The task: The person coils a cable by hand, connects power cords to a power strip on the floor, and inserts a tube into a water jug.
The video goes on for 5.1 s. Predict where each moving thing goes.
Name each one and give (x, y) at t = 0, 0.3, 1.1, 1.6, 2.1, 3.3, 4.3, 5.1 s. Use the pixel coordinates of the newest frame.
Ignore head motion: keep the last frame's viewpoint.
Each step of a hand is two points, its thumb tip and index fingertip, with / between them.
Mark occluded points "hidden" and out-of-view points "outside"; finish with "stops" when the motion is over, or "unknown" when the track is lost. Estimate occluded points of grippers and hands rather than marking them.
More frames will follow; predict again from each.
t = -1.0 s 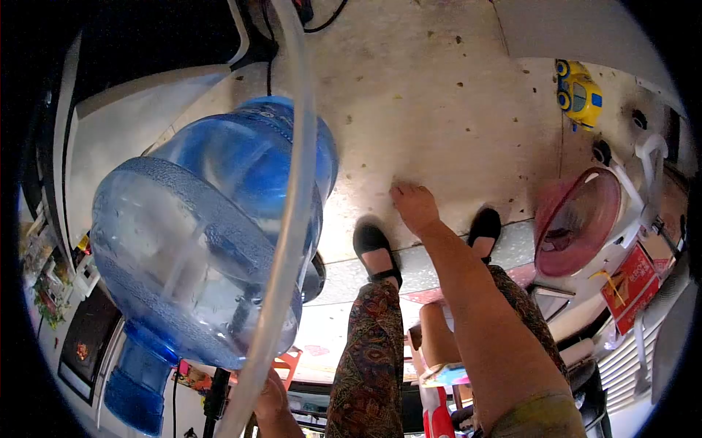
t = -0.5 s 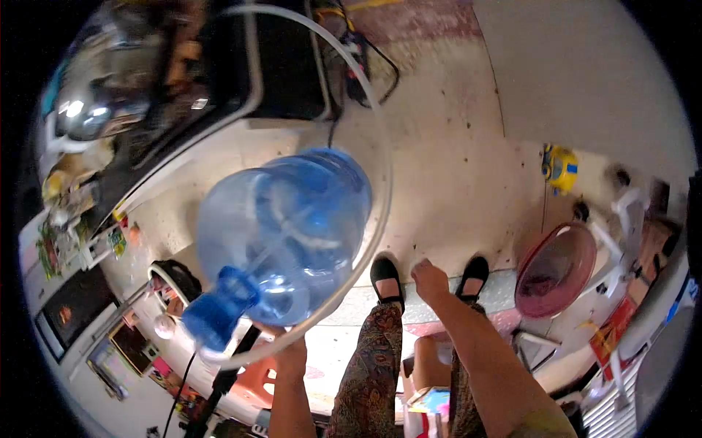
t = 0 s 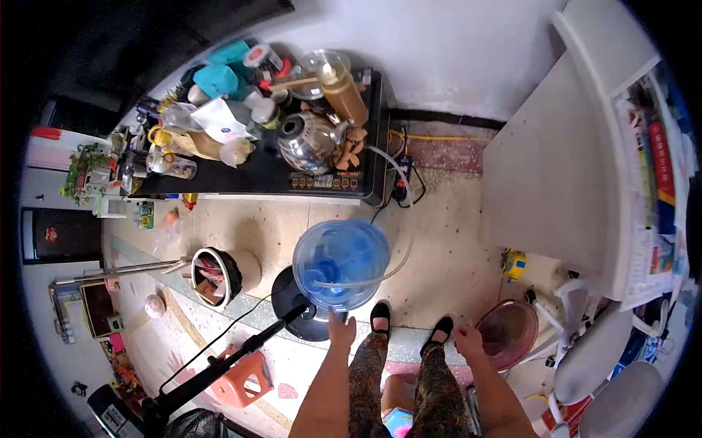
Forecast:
large blue water jug: (340, 263) (341, 262) (341, 262) (341, 262) (341, 262) (338, 261) (362, 255) (394, 266)
small white cap: hidden hidden (498, 386) (378, 322) (279, 195) (284, 180) stops
left hand: (353, 316)/(329, 306) (353, 346)/(337, 330) (493, 388)/(490, 383) (368, 328)/(372, 325) (274, 193)/(277, 197) (292, 261)/(292, 263) (315, 261)/(329, 264) (380, 293)/(399, 287)
right hand: (452, 331)/(454, 337) (451, 355)/(454, 359) (505, 387)/(503, 393) (443, 348)/(443, 360) (430, 327)/(432, 330) (376, 292)/(387, 270) (392, 248)/(404, 252) (401, 243)/(417, 225)

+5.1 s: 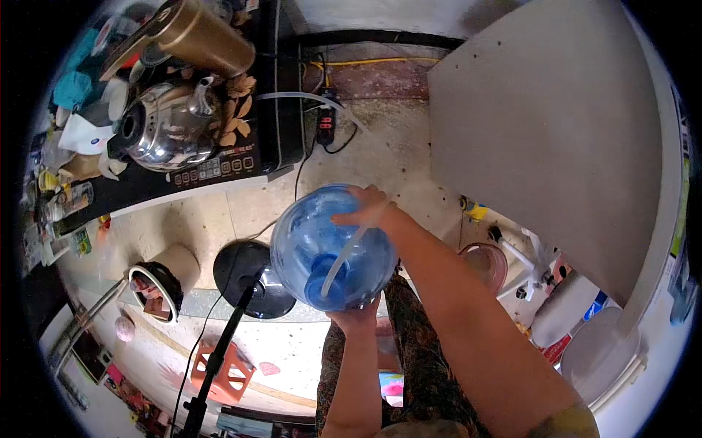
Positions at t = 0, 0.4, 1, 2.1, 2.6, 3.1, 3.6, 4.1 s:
large blue water jug: (332, 247) (335, 253) (333, 251) (400, 208) (391, 197) (374, 187) (371, 178) (371, 178)
left hand: (322, 296)/(345, 274) (334, 298)/(352, 281) (321, 305)/(334, 283) (361, 180)/(345, 177) (344, 188)/(325, 188) (320, 198)/(313, 202) (302, 328)/(299, 327) (308, 393)/(304, 381)
right hand: (334, 225)/(352, 189) (339, 245)/(347, 202) (299, 228)/(311, 212) (460, 229)/(439, 223) (461, 190)/(447, 190) (430, 156)/(430, 160) (484, 336)/(482, 329) (545, 352)/(539, 345)

